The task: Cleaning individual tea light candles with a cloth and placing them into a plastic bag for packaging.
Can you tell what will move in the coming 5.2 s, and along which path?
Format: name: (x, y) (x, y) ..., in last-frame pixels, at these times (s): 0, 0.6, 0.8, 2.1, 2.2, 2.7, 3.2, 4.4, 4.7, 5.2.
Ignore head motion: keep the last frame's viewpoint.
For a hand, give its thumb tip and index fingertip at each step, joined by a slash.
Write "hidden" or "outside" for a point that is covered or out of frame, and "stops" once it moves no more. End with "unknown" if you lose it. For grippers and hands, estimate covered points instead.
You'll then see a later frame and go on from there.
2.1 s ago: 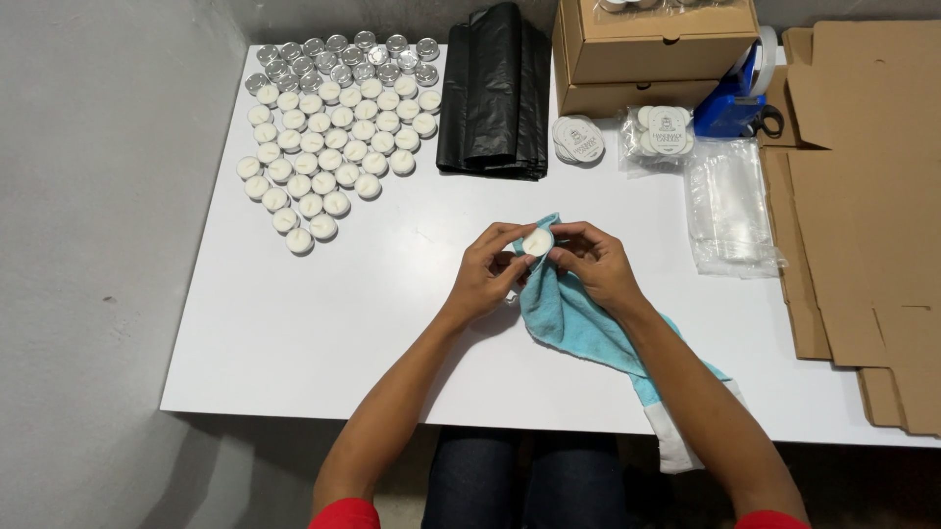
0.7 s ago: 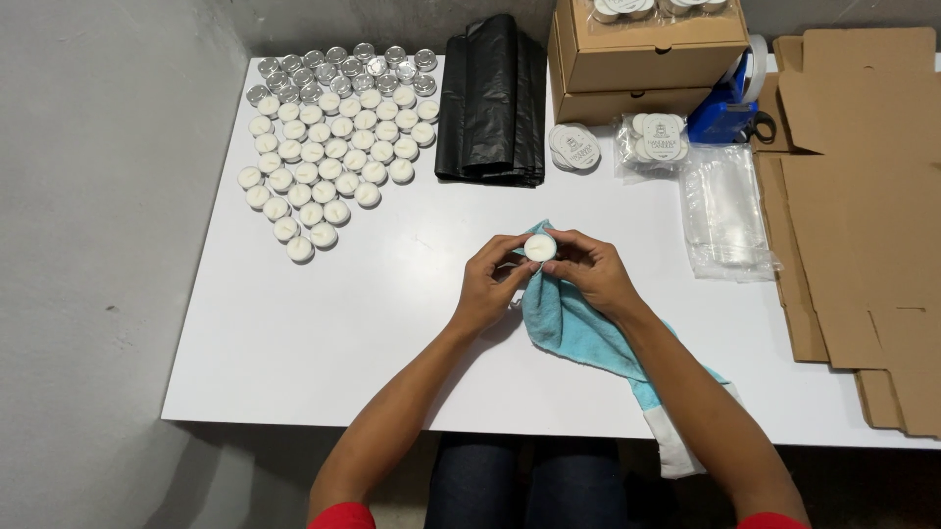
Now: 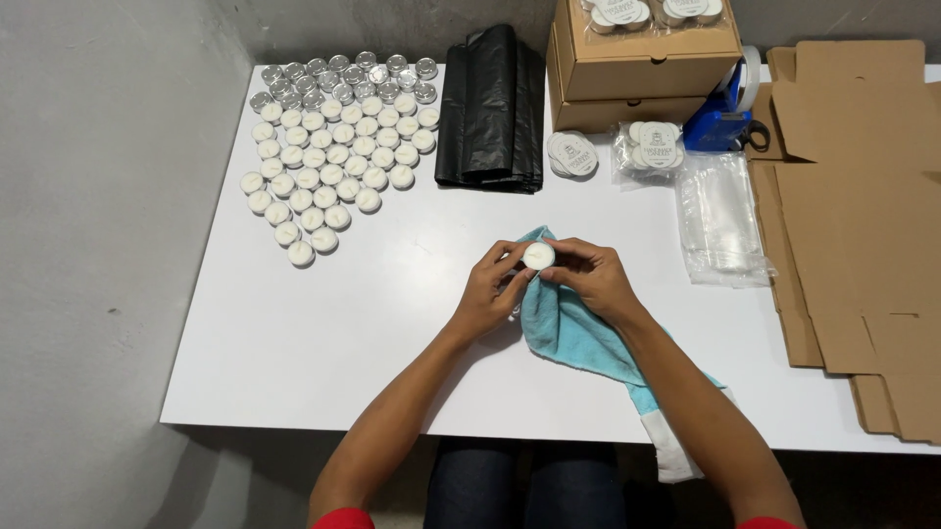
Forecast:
white tea light candle: (538, 256) (535, 257) (539, 257) (541, 262) (540, 260) (540, 258) (541, 258) (504, 231) stops
left hand: (531, 269)/(534, 239) (525, 269)/(532, 241) (528, 270)/(532, 240) (531, 275)/(536, 243) (532, 273)/(535, 241) (532, 271)/(535, 240) (530, 270)/(538, 240) (503, 243)/(494, 222) (498, 242)/(487, 227) (498, 244)/(484, 230)
right hand: (541, 274)/(544, 240) (548, 268)/(550, 251) (542, 274)/(542, 246) (540, 279)/(539, 243) (541, 278)/(543, 242) (537, 279)/(540, 240) (540, 279)/(544, 244) (568, 240)/(561, 235) (575, 242)/(572, 243) (563, 255)/(567, 258)

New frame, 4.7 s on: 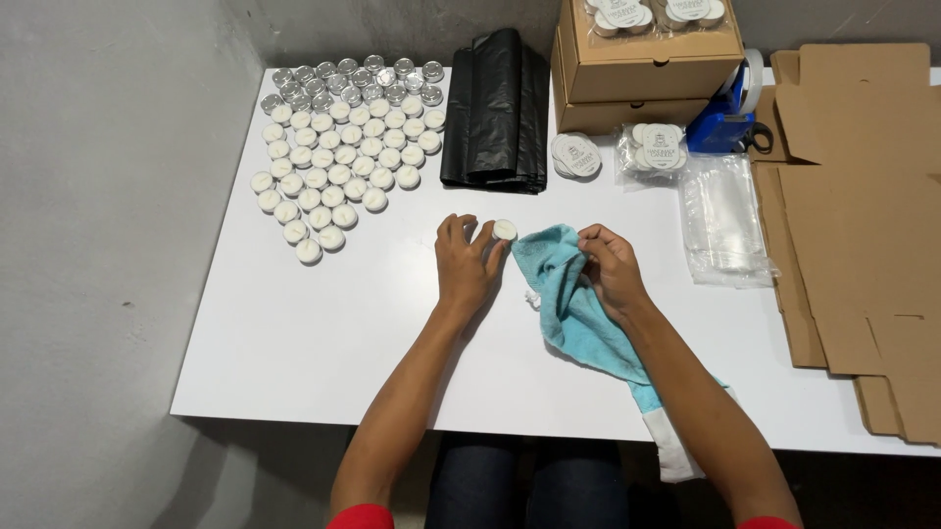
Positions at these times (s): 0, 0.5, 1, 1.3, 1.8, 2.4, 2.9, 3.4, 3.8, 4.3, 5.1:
white tea light candle: (375, 200) (375, 200) (375, 200) (375, 200) (375, 200) (375, 200) (375, 200) (375, 200) (373, 201) (478, 214) (535, 271)
light blue cloth with white end: (600, 344) (603, 341) (592, 344) (594, 342) (608, 319) (588, 318) (623, 325) (600, 321) (600, 339) (609, 328) (606, 333)
left hand: (503, 241)/(492, 226) (503, 243)/(489, 229) (492, 232)/(479, 219) (491, 230)/(482, 219) (492, 231)/(485, 222) (487, 228)/(483, 219) (482, 227)/(481, 220) (391, 212)/(364, 206) (392, 201)/(362, 201) (484, 231)/(466, 197) (542, 286)/(522, 246)
right hand: (579, 241)/(576, 243) (567, 254)/(571, 257) (539, 287)/(550, 261) (550, 271)/(558, 275) (577, 251)/(590, 252) (535, 319)/(545, 310) (533, 311)/(545, 302) (582, 260)/(581, 259) (570, 285)/(565, 275) (569, 268)/(573, 267) (554, 267)/(541, 247)

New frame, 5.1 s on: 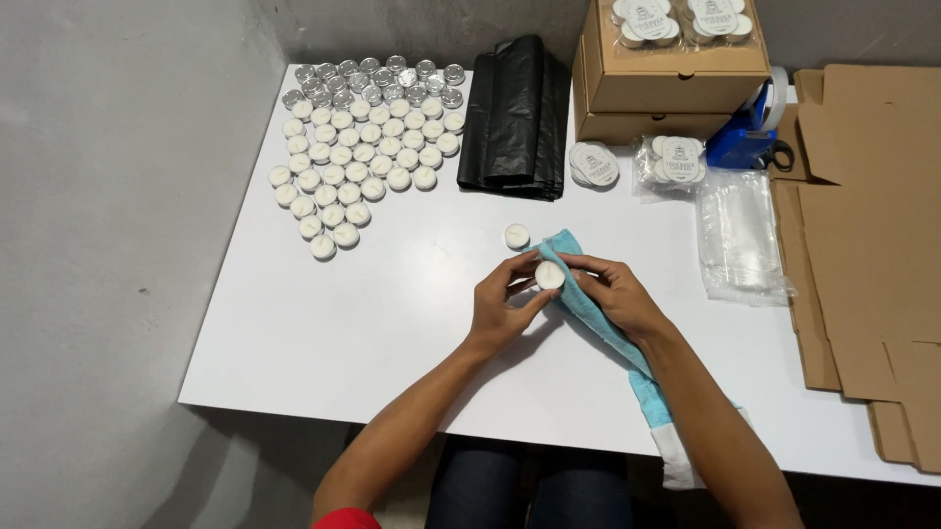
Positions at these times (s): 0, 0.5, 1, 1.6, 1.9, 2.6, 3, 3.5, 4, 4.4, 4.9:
light blue cloth with white end: (617, 341) (616, 343) (614, 345) (613, 345) (614, 346) (613, 346) (615, 348) (616, 348) (636, 354) stops
left hand: (556, 290)/(537, 250) (559, 292)/(538, 262) (557, 292)/(533, 263) (554, 286)/(535, 248) (553, 286)/(540, 254) (549, 288)/(540, 255) (548, 289)/(541, 256) (553, 284)/(547, 254) (559, 291)/(555, 266) (562, 292)/(558, 266) (560, 287)/(551, 260)
right hand: (569, 272)/(556, 252) (573, 268)/(552, 251) (566, 278)/(552, 254) (567, 279)/(563, 248) (564, 275)/(559, 252) (558, 285)/(552, 255) (559, 285)/(554, 257) (579, 269)/(568, 250) (728, 508)/outside outside (604, 307)/(625, 319)

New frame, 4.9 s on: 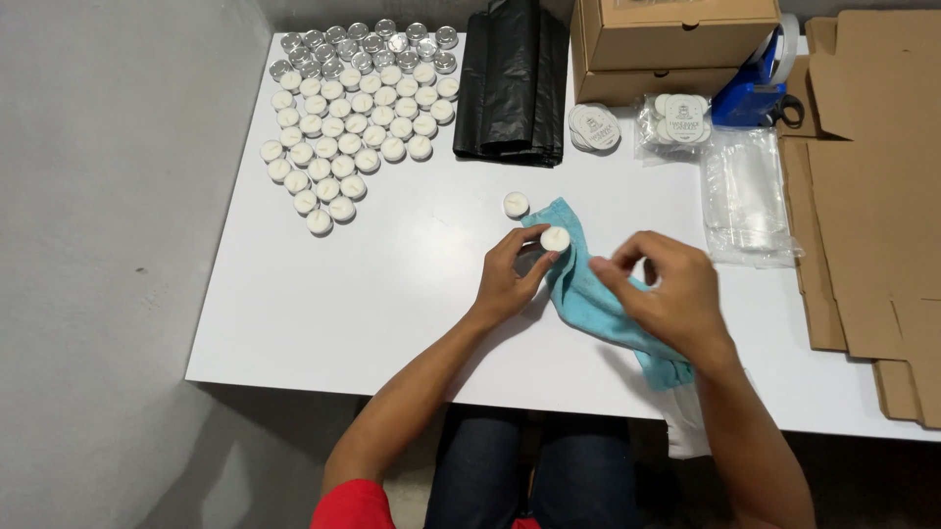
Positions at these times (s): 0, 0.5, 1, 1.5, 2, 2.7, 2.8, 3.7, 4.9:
light blue cloth with white end: (620, 320) (625, 312) (621, 311) (622, 321) (618, 323) (638, 307) (639, 306) (628, 309) (619, 313)
right hand: (599, 269)/(621, 281) (588, 237)/(586, 241) (583, 248)/(574, 230) (582, 251)/(590, 241) (570, 257)/(580, 244) (575, 227)/(584, 218) (569, 229)/(571, 218) (579, 256)/(567, 229) (577, 267)/(568, 239)

